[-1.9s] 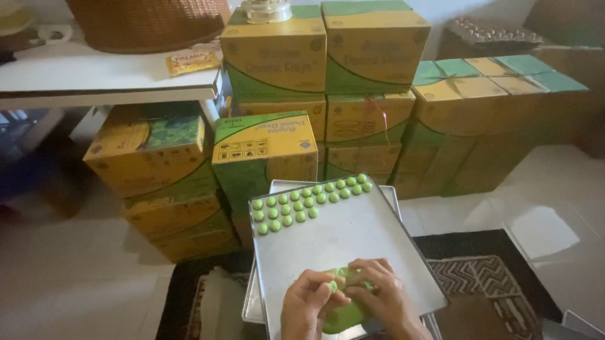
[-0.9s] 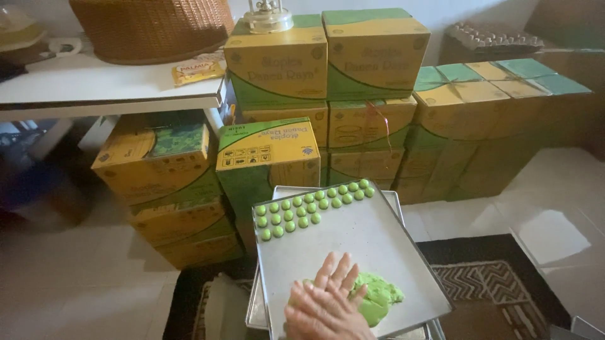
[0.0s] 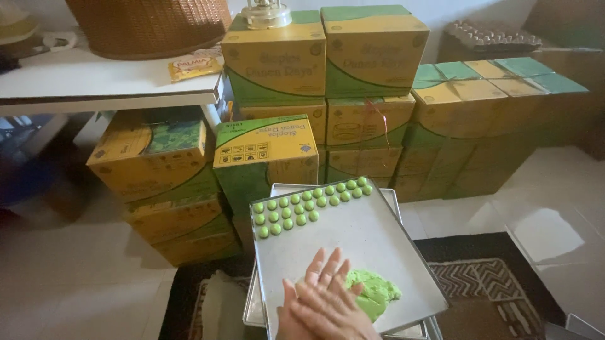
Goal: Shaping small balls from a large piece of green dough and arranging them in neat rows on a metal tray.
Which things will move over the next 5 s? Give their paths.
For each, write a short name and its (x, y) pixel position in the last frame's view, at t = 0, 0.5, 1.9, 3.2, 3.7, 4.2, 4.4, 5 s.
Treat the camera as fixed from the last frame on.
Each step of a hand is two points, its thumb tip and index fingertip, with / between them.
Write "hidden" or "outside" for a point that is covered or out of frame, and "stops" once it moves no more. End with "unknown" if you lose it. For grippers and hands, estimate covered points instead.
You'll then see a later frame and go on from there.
small green dough ball: hidden hidden (338, 283) (338, 291) (327, 276) (327, 274) (330, 276) (337, 282)
left hand: (285, 276)/(324, 250) (269, 280)/(307, 247) (327, 287)/(343, 265) (331, 290)/(353, 292) (323, 282)/(329, 267) (324, 281)/(329, 264) (328, 284)/(330, 264) (345, 293)/(342, 270)
right hand: (301, 321)/(292, 303) (315, 323)/(304, 297) (331, 301)/(333, 270) (335, 310)/(332, 270) (370, 289)/(365, 275) (357, 288)/(357, 284) (371, 280)/(366, 273) (345, 294)/(346, 280)

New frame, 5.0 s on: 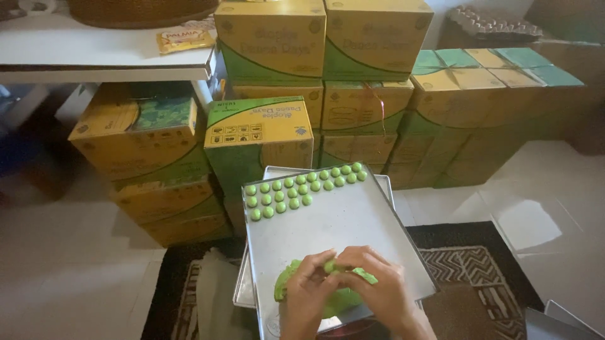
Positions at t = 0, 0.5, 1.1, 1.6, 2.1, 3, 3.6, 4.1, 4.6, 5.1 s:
small green dough ball: (330, 267) (329, 270) (328, 268) (328, 278) hidden hidden hidden (319, 297) (337, 279) (333, 276)
left hand: (338, 279)/(336, 255) (337, 277)/(336, 260) (322, 269)/(331, 259) (300, 265)/(336, 244) (273, 264)/(316, 236) (271, 264)/(306, 231) (272, 260)/(304, 230) (283, 266)/(321, 235) (329, 273)/(348, 265) (326, 273)/(341, 279)
right hand: (338, 279)/(340, 266) (341, 279)/(337, 265) (354, 272)/(350, 261) (331, 281)/(323, 269) (312, 311)/(303, 286) (309, 337)/(295, 313) (327, 339)/(303, 322) (319, 308)/(307, 283) (322, 301)/(332, 258) (320, 309)/(327, 259)

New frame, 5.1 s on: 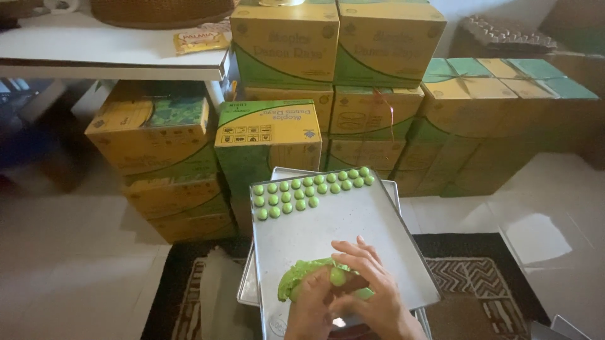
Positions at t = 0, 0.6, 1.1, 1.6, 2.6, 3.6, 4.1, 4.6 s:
small green dough ball: (337, 277) (335, 279) (344, 205) (319, 199) stops
left hand: (331, 274)/(345, 281) (325, 273)/(339, 291) (322, 269)/(338, 262) (330, 277)/(339, 269) (329, 278)/(340, 270) (331, 272)/(338, 264) (331, 275)/(338, 267) (332, 278)/(340, 270)
right hand: (325, 309)/(333, 260) (324, 303)/(326, 264) (343, 218)/(341, 201) (322, 209)/(317, 191) (327, 207)/(323, 195) unknown

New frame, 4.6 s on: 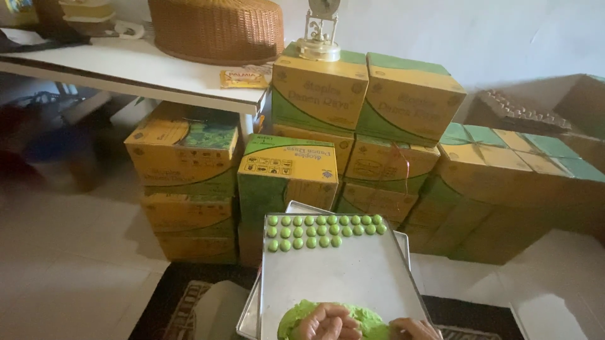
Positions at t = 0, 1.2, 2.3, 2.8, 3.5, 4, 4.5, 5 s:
small green dough ball: hidden (369, 303) (351, 305) (349, 309) hidden hidden hidden (343, 317)
left hand: (337, 324)/(346, 316) (358, 312)/(365, 293) (345, 310)/(358, 297) (344, 309)/(359, 301) (339, 311)/(357, 317) (355, 322)/(353, 325) (343, 314)/(348, 315) (343, 309)/(349, 298)
right hand: (394, 330)/(393, 329) (374, 314)/(376, 305) (354, 310)/(353, 307) (345, 316)/(347, 297) (351, 328)/(342, 313) (369, 328)/(369, 331) (362, 334)/(366, 328) (364, 335)/(360, 304)

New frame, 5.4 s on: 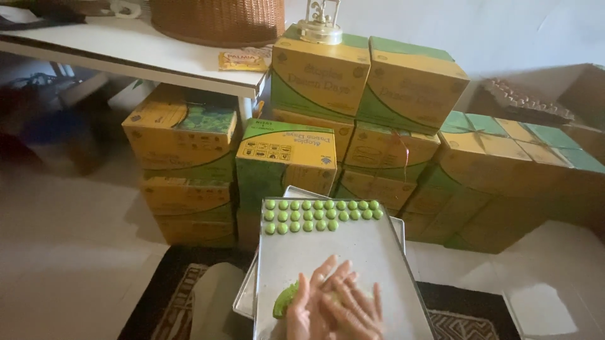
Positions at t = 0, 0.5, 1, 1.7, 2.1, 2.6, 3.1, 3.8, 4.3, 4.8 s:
small green dough ball: hidden hidden hidden hidden hidden hidden (322, 303) (345, 294) (347, 302) (345, 295)
left hand: (304, 276)/(337, 257) (287, 272)/(326, 252) (286, 271)/(324, 253) (276, 270)/(317, 247) (278, 267)/(315, 245) (290, 269)/(330, 251) (294, 273)/(335, 254) (324, 289)/(352, 288) (338, 292)/(357, 300) (336, 291)/(355, 292)
right hand: (321, 314)/(324, 298) (312, 314)/(312, 298) (313, 324)/(311, 300) (307, 322)/(305, 307) (312, 328)/(306, 312) (301, 327)/(294, 313) (320, 326)/(316, 285) (343, 305)/(343, 286) (340, 314)/(342, 292) (367, 301)/(364, 274)

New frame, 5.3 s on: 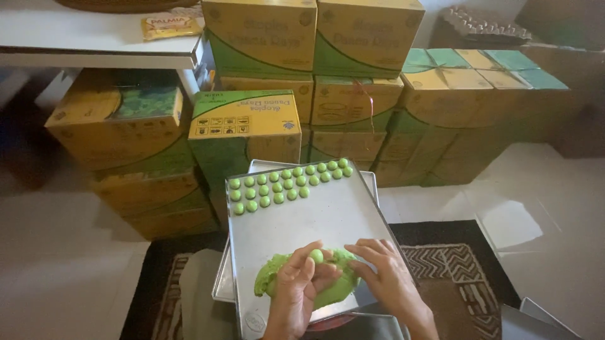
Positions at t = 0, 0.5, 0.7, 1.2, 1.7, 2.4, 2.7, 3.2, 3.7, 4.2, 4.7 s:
small green dough ball: (316, 256) (314, 256) (314, 257) (313, 257) (316, 257) (313, 257) (317, 262) (308, 269) (298, 276) (287, 285) (279, 300)
left hand: (310, 258)/(320, 243) (312, 263)/(317, 245) (309, 263)/(316, 246) (310, 263)/(312, 243) (311, 262)/(319, 249) (307, 263)/(317, 247) (311, 263)/(327, 250) (267, 260)/(319, 240) (270, 259)/(316, 234) (247, 258)/(295, 225) (238, 255)/(275, 221)
right hand: (352, 266)/(349, 249) (344, 262)/(344, 247) (334, 261)/(336, 259) (346, 264)/(337, 259) (342, 259)/(339, 249) (352, 264)/(348, 252) (328, 264)/(319, 253) (305, 326)/(282, 278) (297, 325)/(276, 277) (305, 318)/(288, 275) (314, 328)/(287, 326)

